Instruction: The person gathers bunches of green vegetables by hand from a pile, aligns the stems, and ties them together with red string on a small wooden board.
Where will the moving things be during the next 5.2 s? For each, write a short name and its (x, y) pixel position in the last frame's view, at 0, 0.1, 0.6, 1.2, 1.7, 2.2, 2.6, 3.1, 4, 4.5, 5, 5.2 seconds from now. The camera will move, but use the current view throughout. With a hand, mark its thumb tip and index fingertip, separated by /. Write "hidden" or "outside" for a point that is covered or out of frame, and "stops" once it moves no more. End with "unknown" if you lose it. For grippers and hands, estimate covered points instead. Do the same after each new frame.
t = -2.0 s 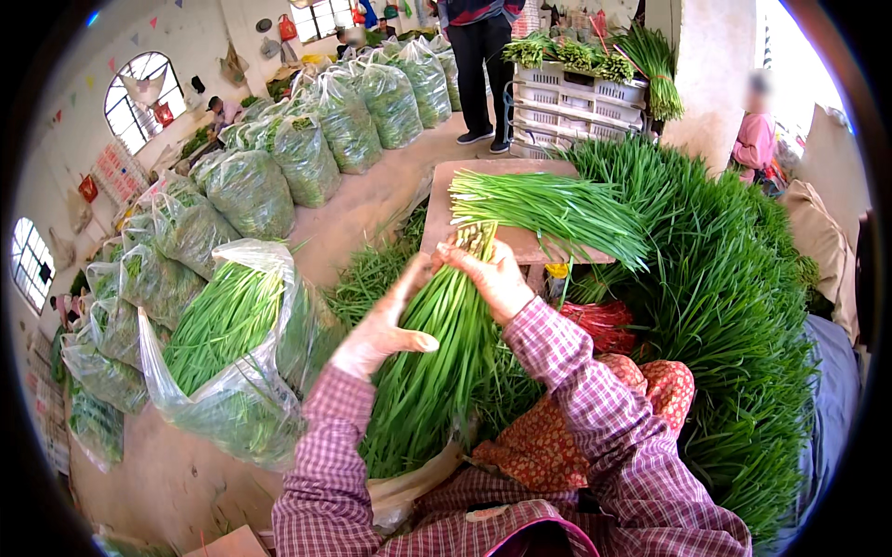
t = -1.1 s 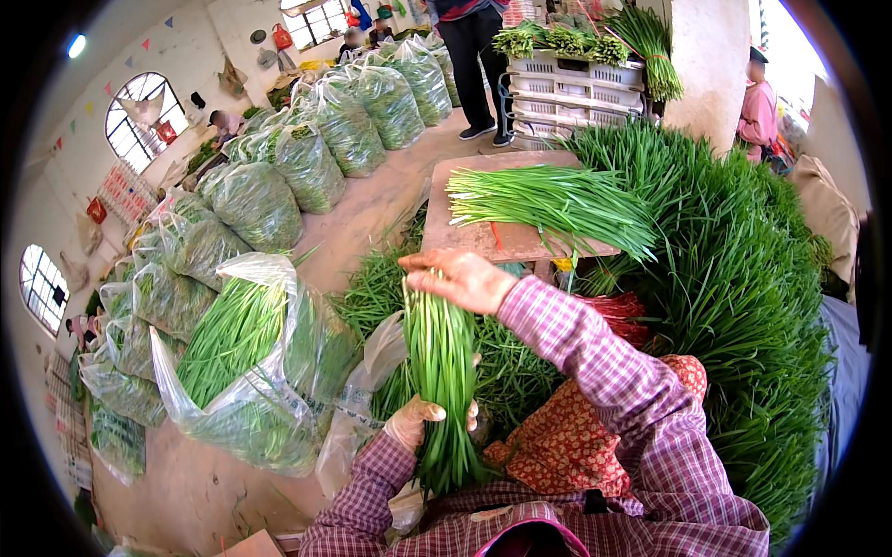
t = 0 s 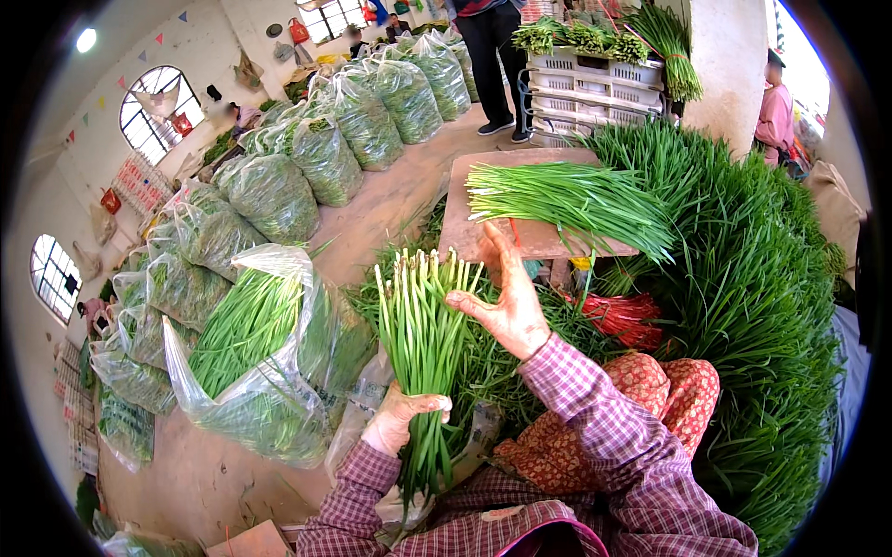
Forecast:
bunch of green chives: (424, 365) (420, 365) (420, 364) (404, 367) (390, 350) (376, 350) (386, 355) (389, 355) (386, 356) stops
left hand: (441, 403)/(440, 376) (435, 402)/(432, 374) (436, 404)/(429, 375) (417, 406)/(398, 368) (386, 369)/(382, 321) (356, 354)/(386, 308) (364, 357)/(404, 304) (373, 357)/(401, 305) (351, 365)/(384, 320) (354, 362)/(394, 320) (345, 368)/(377, 326) (344, 367)/(384, 326)
right hand: (447, 302)/(482, 235) (448, 305)/(469, 237) (468, 286)/(471, 277) (504, 268)/(511, 250) (522, 270)/(525, 261) (478, 306)/(477, 299) (441, 332)/(443, 312) (469, 292)/(474, 281) (464, 302)/(477, 296) (503, 277)/(513, 276) (491, 296)/(502, 302) (462, 325)/(485, 322)

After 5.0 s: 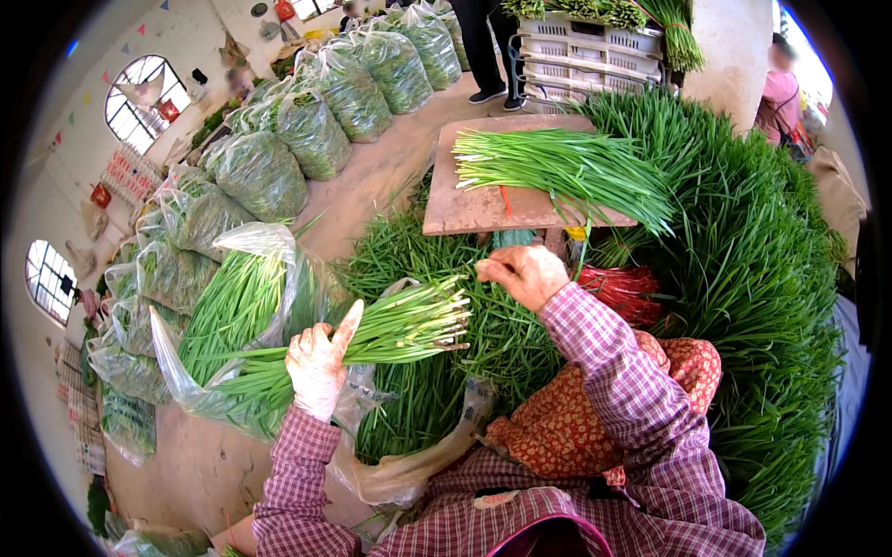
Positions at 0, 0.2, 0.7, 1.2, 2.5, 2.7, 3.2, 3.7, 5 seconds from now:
bunch of green chives: (362, 340) (367, 339) (361, 353) (363, 351) (346, 347) (355, 342) (369, 336) (359, 341) (401, 356)
left hand: (329, 349)/(358, 304) (327, 348)/(365, 304) (327, 361)/(353, 319) (345, 354)/(352, 316) (332, 358)/(334, 313) (347, 353)/(351, 303) (365, 352)/(367, 297) (351, 356)/(345, 309) (407, 379)/(399, 349)
right hand: (478, 270)/(490, 276) (448, 300)/(472, 297) (521, 285)/(527, 266) (472, 317)/(455, 300) (528, 275)/(529, 259) (439, 323)/(444, 300) (445, 297)/(448, 295) (500, 281)/(502, 263) (517, 274)/(508, 249)

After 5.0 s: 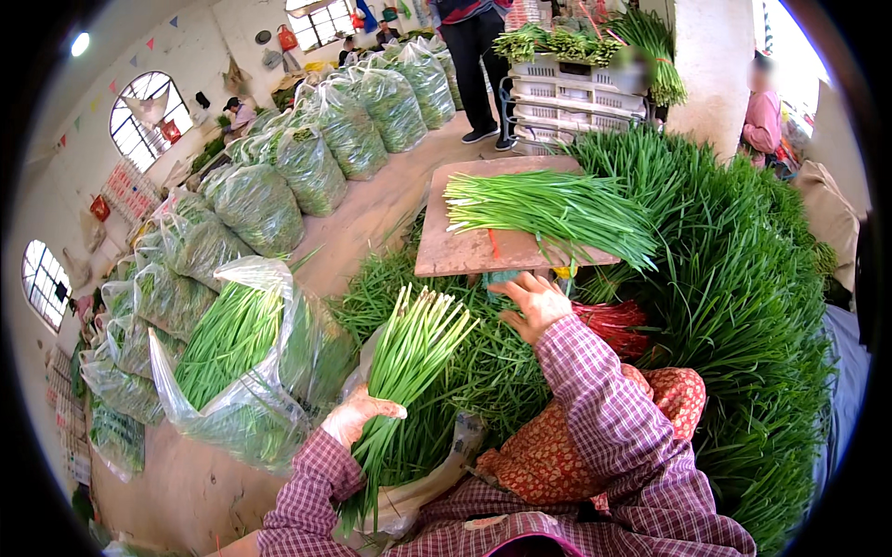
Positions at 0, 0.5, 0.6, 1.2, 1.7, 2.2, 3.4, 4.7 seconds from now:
bunch of green chives: (393, 390) (417, 408) (412, 408) (368, 386) (380, 392) (389, 394) (419, 413) (433, 439)
left hand: (399, 411)/(392, 383) (419, 423)/(414, 415) (406, 426)/(413, 429) (370, 412)/(378, 415) (388, 415)/(392, 409) (398, 417)/(398, 401) (446, 445)/(453, 404) (416, 402)/(417, 372)
right hand: (504, 313)/(496, 289) (487, 338)/(498, 330) (471, 316)/(477, 298) (486, 310)/(490, 295) (427, 353)/(444, 316) (449, 346)/(455, 341) (416, 360)/(416, 293) (376, 381)/(354, 331)

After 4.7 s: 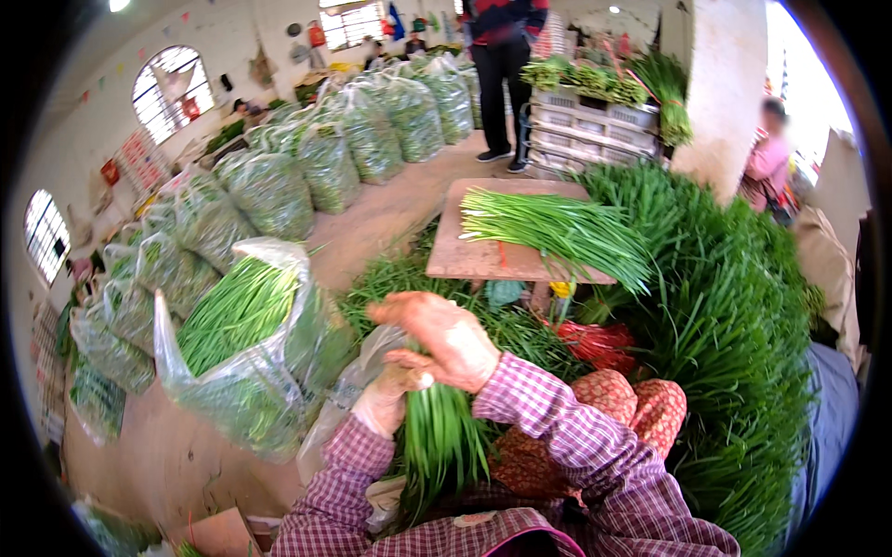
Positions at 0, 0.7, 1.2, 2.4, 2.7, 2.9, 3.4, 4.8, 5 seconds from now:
bunch of green chives: (439, 418) (337, 307) (332, 302) (539, 192) (584, 198) (552, 197) (546, 224) (558, 223) (554, 220)
red string: (500, 255) (500, 255) (500, 255) (500, 255) (500, 255) (500, 255) (500, 255) (524, 222) (524, 216)
left hand: (429, 379)/(430, 354) (240, 248)/(252, 233) (275, 233)/(276, 222) (456, 147)/(459, 120) (442, 148)/(430, 130) (499, 168)/(484, 134) (506, 258)/(514, 196) (507, 247)/(514, 196) (512, 249)/(517, 198)
right hand: (395, 355)/(384, 304) (447, 366)/(440, 318) (440, 317)/(440, 288) (554, 216)/(552, 163) (583, 209)/(577, 170) (548, 205)/(543, 175) (531, 238)/(524, 206) (528, 238)/(528, 235) (527, 224)/(529, 223)

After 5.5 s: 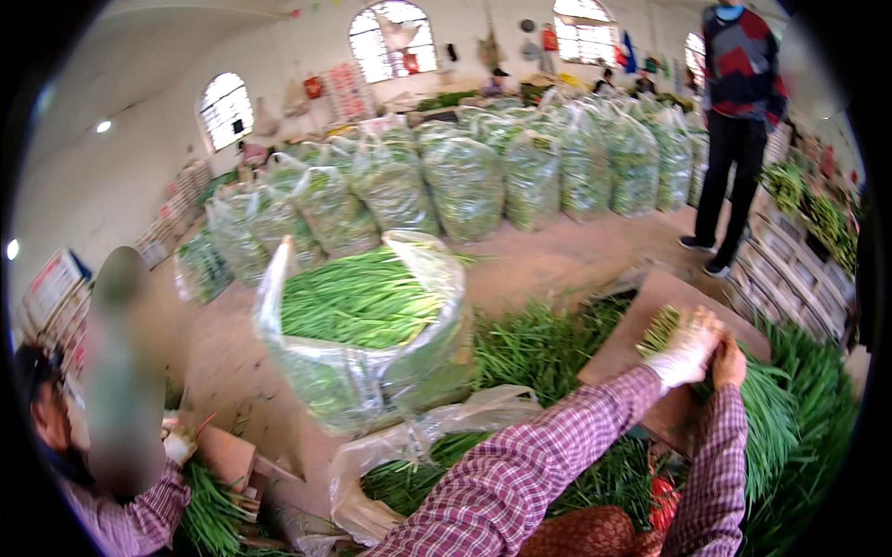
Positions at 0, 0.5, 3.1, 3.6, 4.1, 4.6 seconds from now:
bunch of green chives: (725, 369) (725, 356) hidden hidden hidden (700, 341)
left hand: (712, 376)/(727, 329) outside/(688, 544) (527, 453)/(583, 449) unknown

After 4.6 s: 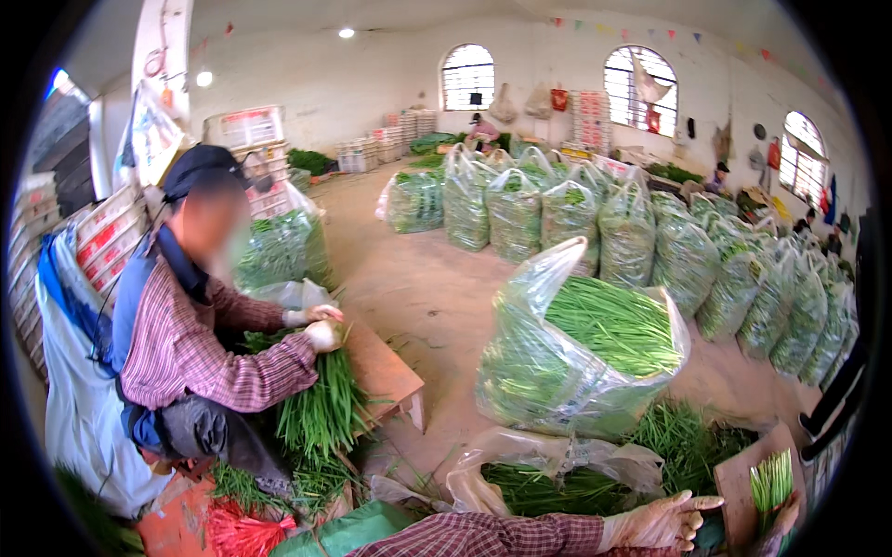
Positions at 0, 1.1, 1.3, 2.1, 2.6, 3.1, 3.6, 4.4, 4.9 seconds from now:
bunch of green chives: (771, 490) (776, 526) (774, 529) (768, 535) (769, 535) (768, 540) stops
red string: hidden (768, 505) (767, 506) (764, 506) (752, 508) (747, 507) (767, 507) stops
left hand: (692, 492)/(723, 499) (797, 469)/(798, 453) (787, 473)/(786, 454) (771, 489)/(767, 484) (785, 473)/(780, 464) (774, 478)/(771, 476) (768, 492)/(773, 486) (764, 494)/(770, 493) (756, 512)/(770, 496)

